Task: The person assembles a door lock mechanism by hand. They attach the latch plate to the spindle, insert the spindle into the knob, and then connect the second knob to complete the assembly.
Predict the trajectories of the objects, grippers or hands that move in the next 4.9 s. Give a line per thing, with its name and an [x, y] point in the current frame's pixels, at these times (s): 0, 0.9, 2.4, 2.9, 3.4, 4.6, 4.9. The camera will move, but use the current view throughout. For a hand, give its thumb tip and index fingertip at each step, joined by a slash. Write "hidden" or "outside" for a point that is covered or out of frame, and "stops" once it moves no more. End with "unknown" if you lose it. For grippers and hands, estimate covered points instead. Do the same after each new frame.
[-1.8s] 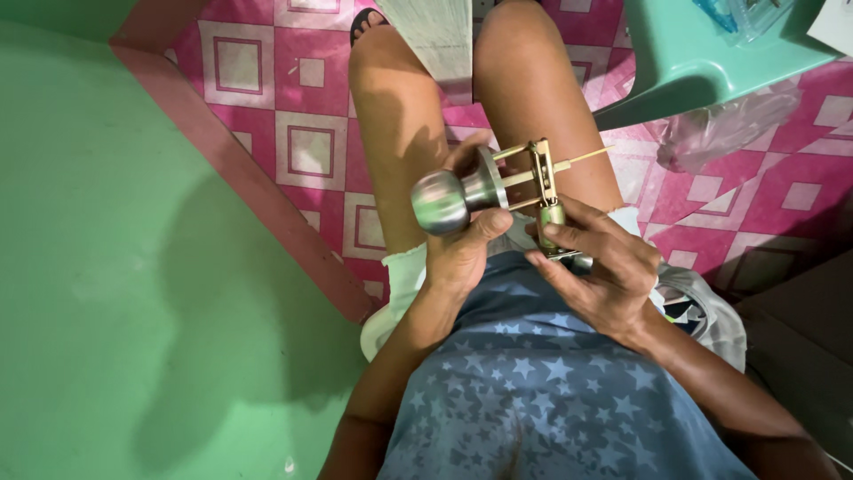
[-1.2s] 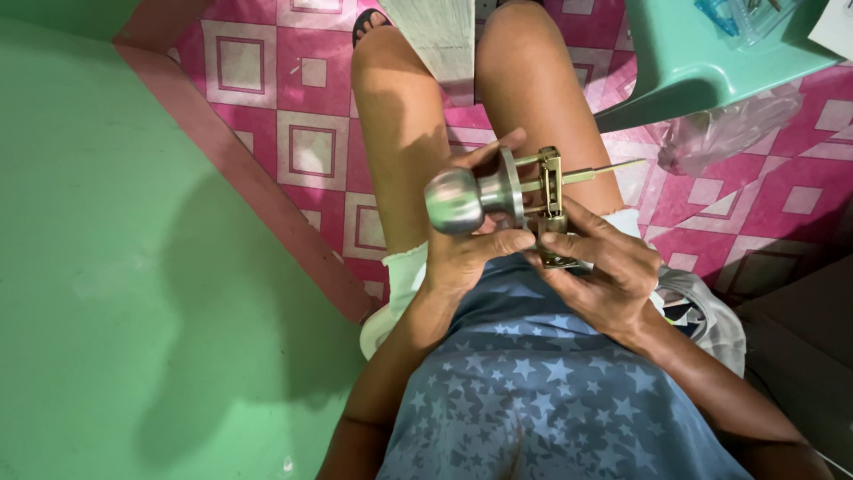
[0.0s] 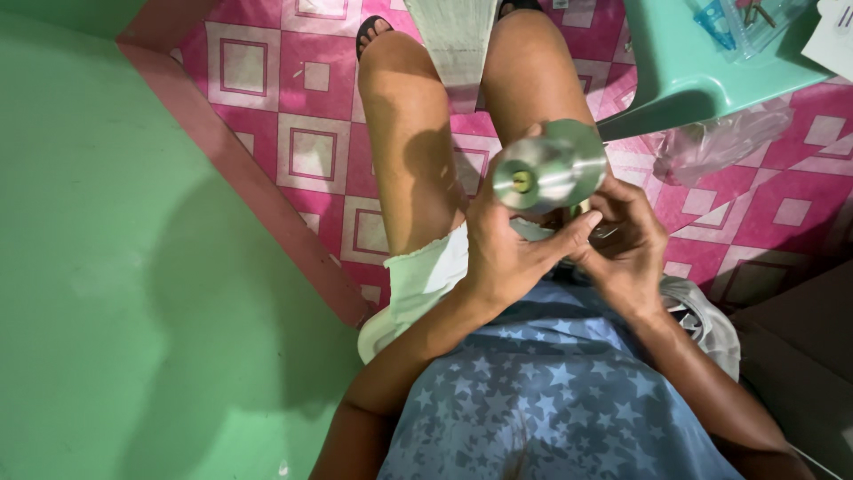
steel doorknob with spindle and brass latch: [549, 171] [441, 170] [470, 212] [462, 206] [463, 204] stops
steel doorknob with brass-lined round base: hidden [572, 259] [606, 235] [578, 263] [578, 263] [578, 263] [575, 257]
left hand: [592, 216]/[536, 142] [461, 206]/[465, 165] [513, 259]/[480, 176] [495, 244]/[466, 176] [494, 241]/[470, 177] [489, 237]/[466, 173] [494, 237]/[471, 170]
right hand: [563, 236]/[595, 177] [565, 285]/[573, 237] [605, 263]/[609, 218] [615, 294]/[610, 253] [633, 288]/[628, 278] [708, 220]/[723, 193] [578, 285]/[586, 239]

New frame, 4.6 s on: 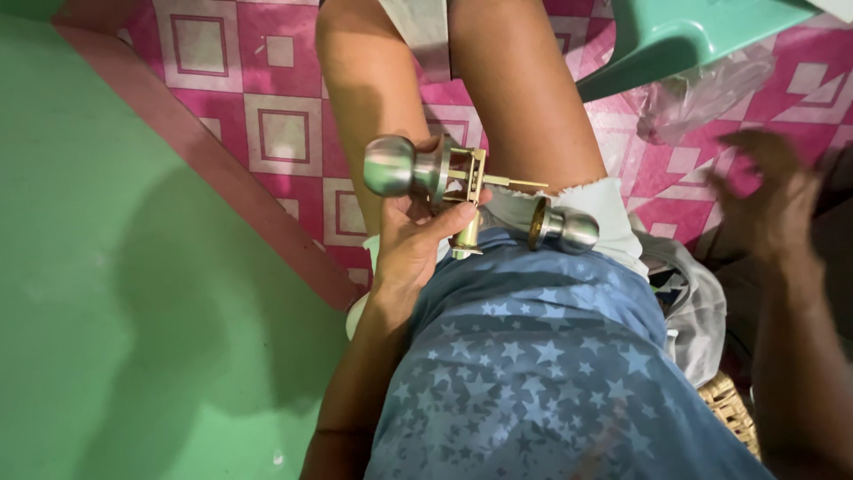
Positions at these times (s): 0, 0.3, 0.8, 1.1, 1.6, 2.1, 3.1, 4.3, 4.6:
steel doorknob with spindle and brass latch: [436, 172] [438, 169] [491, 178] [506, 181] [508, 181] [511, 187] [511, 187] [473, 172] [473, 171]
steel doorknob with brass-lined round base: [562, 228] [560, 224] [646, 192] [648, 186] [635, 186] [635, 188] [635, 191] [627, 197] [629, 201]
left hand: [469, 209]/[442, 142] [475, 208]/[447, 138] [525, 235]/[488, 140] [540, 239]/[504, 144] [539, 237]/[504, 145] [547, 242]/[503, 151] [547, 242]/[504, 150] [508, 230]/[492, 135] [506, 221]/[506, 152]
right hand: [694, 178]/[709, 148] [565, 254]/[571, 205] [669, 235]/[690, 160] [672, 232]/[700, 152] [657, 228]/[691, 153] [653, 231]/[693, 158] [651, 232]/[691, 158] [666, 234]/[665, 169] [668, 238]/[664, 173]

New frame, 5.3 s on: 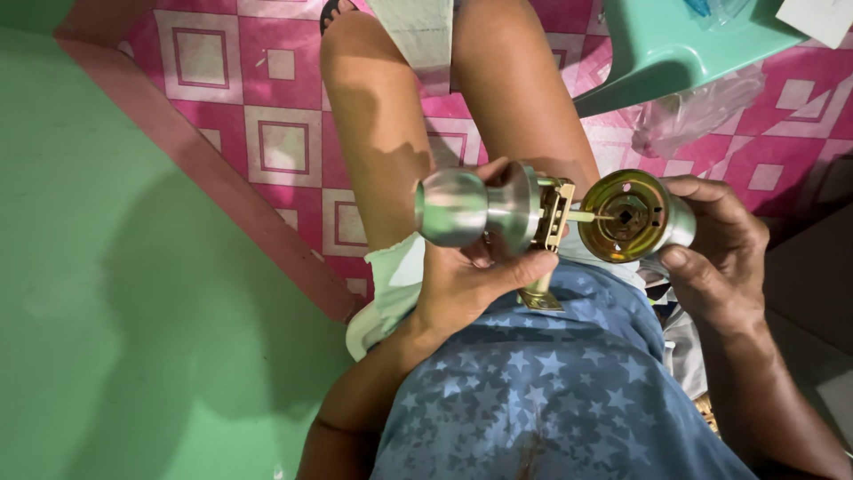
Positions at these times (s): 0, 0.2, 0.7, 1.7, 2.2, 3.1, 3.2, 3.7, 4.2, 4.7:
steel doorknob with spindle and brass latch: [507, 209] [503, 211] [463, 191] [505, 192] [514, 193] [485, 192] [471, 187] [496, 196] [469, 190] [495, 196]
steel doorknob with brass-lined round base: [636, 217] [638, 218] [610, 239] [586, 240] [590, 251] [591, 245] [601, 238] [613, 214] [605, 229] [587, 238]
left hand: [547, 264]/[512, 170] [545, 268]/[508, 171] [504, 225]/[471, 157] [550, 226]/[511, 155] [554, 235]/[518, 158] [525, 216]/[496, 156] [511, 209]/[478, 148] [533, 222]/[508, 163] [527, 215]/[469, 152] [550, 219]/[504, 158]
right hand: [668, 252]/[667, 192] [670, 253]/[671, 195] [642, 253]/[636, 207] [628, 244]/[609, 199] [641, 240]/[609, 212] [616, 267]/[606, 209] [623, 261]/[616, 205] [619, 241]/[643, 190] [614, 263]/[620, 196] [585, 263]/[603, 200]

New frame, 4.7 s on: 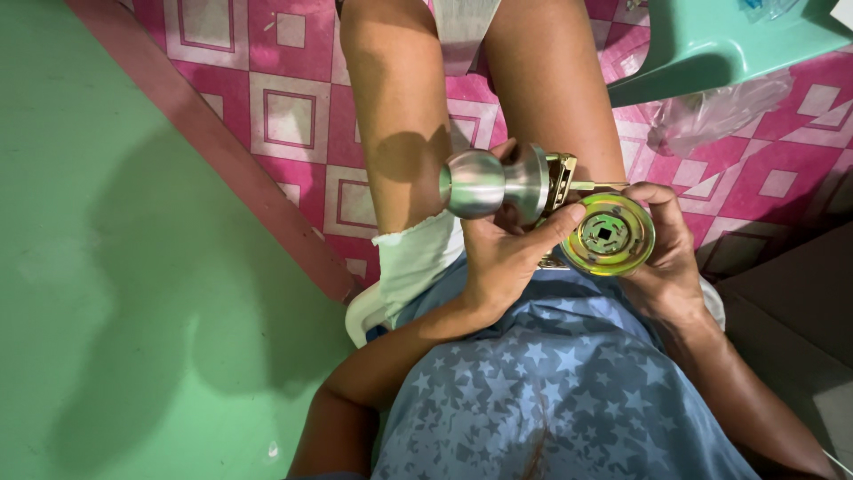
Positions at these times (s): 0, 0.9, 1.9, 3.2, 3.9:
steel doorknob with spindle and brass latch: [520, 184] [500, 183] [517, 190] [527, 188] [527, 191]
steel doorknob with brass-lined round base: [608, 233] [631, 195] [617, 206] stops
left hand: [576, 211]/[531, 145] [540, 199]/[507, 146] [562, 211]/[525, 159] [545, 207]/[517, 156] [546, 212]/[522, 161]
right hand: [605, 260]/[627, 195] [625, 229]/[670, 180] [605, 238]/[648, 182] [608, 245]/[645, 187] [610, 246]/[649, 187]

